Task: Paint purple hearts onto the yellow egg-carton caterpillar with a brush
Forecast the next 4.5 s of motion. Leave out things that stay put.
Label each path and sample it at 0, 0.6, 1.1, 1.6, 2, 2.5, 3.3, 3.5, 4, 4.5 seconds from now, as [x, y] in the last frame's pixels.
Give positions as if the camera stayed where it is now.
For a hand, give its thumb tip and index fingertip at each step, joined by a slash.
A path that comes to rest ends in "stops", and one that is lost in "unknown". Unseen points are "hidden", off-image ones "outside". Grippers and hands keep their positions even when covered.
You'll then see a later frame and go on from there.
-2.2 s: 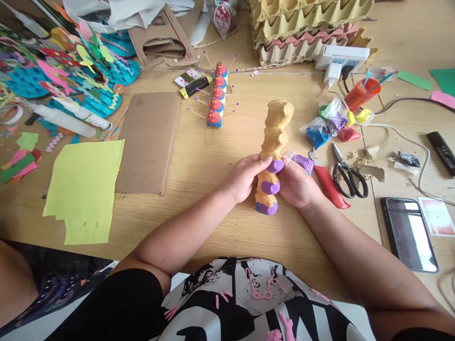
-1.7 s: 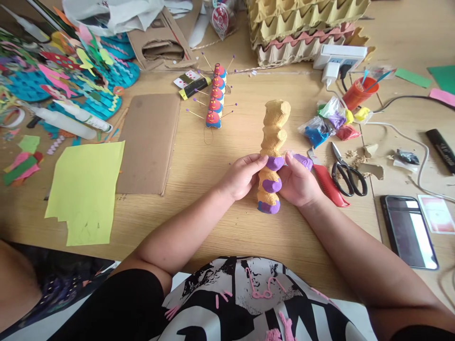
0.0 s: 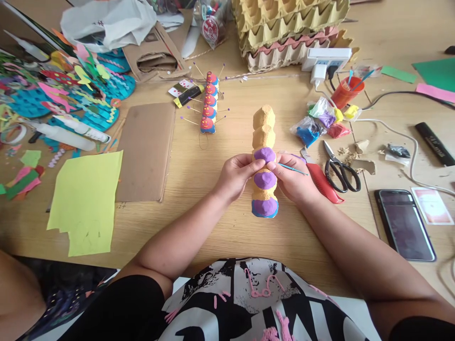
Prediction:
left hand: [266, 156]/[263, 163] [264, 154]/[264, 162] [256, 145]/[264, 157] [258, 152]/[261, 164] [260, 152]/[260, 164] [263, 154]/[262, 166] [274, 162]/[262, 166] [267, 153]/[261, 164] [265, 152]/[263, 164] [265, 159]/[264, 167]
right hand: [266, 162]/[268, 167] [267, 161]/[268, 164] [273, 160]/[266, 163] [274, 157]/[266, 164] [270, 158]/[266, 166] [270, 158]/[263, 165] [268, 160]/[260, 166] [267, 161]/[263, 166] [271, 151]/[263, 161] [273, 148]/[265, 157]

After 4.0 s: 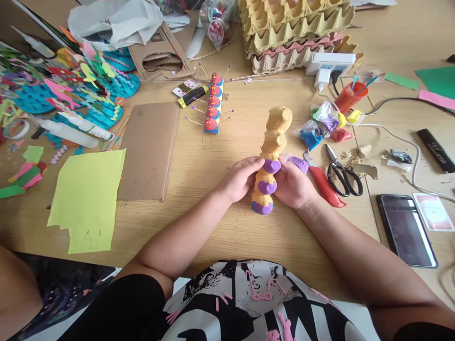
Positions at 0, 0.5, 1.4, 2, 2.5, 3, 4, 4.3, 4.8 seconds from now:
left hand: [269, 154]/[266, 166] [270, 161]/[268, 169] [267, 158]/[268, 168] [270, 159]/[265, 169] [273, 157]/[265, 167] [273, 159]/[263, 166] [266, 154]/[274, 160] [267, 157]/[268, 162] [268, 161]/[267, 166]
right hand: [275, 154]/[266, 164] [278, 151]/[269, 159] [275, 154]/[265, 161] [271, 160]/[267, 169] [270, 158]/[264, 167] [271, 160]/[266, 168] [272, 161]/[274, 169] [272, 163]/[270, 167] [277, 158]/[273, 170]

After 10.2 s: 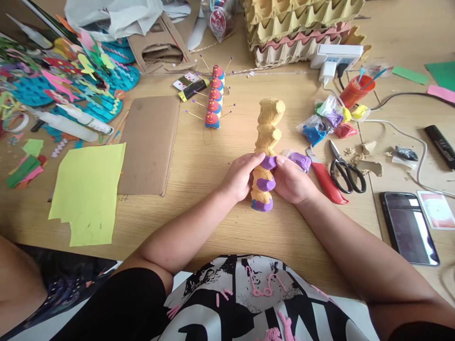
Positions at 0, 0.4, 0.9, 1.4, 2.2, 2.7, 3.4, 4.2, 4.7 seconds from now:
yellow egg-carton caterpillar with purple patches: [266, 155] [266, 156] [266, 156] [266, 156] [267, 161] [268, 161] [268, 154] [261, 169] [262, 171]
thin blue stick tool: hidden hidden hidden hidden [293, 166] [295, 165] [295, 161] [280, 170] [285, 169]
left hand: [266, 145]/[264, 161] [266, 145]/[265, 161] [265, 146]/[265, 161] [274, 152]/[267, 162] [262, 144]/[271, 154] [270, 153]/[270, 157] [273, 154]/[263, 152] [248, 163]/[257, 158] [246, 160]/[256, 151]
right hand: [275, 154]/[269, 164] [275, 153]/[267, 163] [275, 153]/[268, 163] [273, 154]/[269, 165] [269, 159]/[270, 164] [271, 157]/[272, 163] [271, 158]/[273, 159] [272, 169]/[271, 173] [290, 157]/[301, 155]

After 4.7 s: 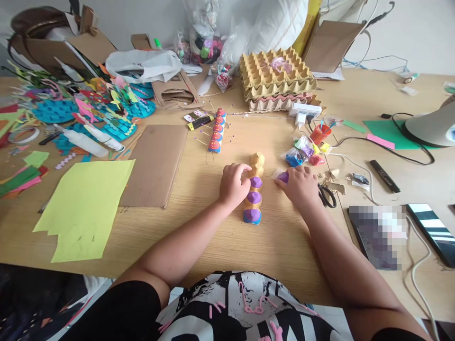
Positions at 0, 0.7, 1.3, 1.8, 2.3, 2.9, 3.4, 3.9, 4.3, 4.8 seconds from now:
small bag of purple clay: [283, 176] [271, 175] [269, 174] [267, 175] [267, 175] [268, 178] [274, 176] [273, 176] [272, 174] [268, 172]
thin blue stick tool: [273, 187] [280, 184] [279, 183] [278, 183] [280, 184] [279, 184] [285, 185] [282, 186] [283, 186] [278, 196]
left hand: [241, 179]/[250, 172] [256, 175]/[258, 174] [259, 177]/[257, 177] [258, 178]/[258, 176] [259, 177]/[257, 178] [259, 178]/[259, 178] [258, 177]/[262, 179] [261, 178]/[259, 180] [260, 178]/[259, 182] [262, 181]/[262, 184]
right hand: [277, 179]/[285, 177] [257, 185]/[264, 167] [263, 184]/[260, 169] [266, 183]/[257, 176] [269, 180]/[257, 179] [267, 180]/[257, 182] [262, 190]/[263, 171] [259, 192]/[262, 168] [261, 193]/[267, 169] [257, 186]/[266, 191]

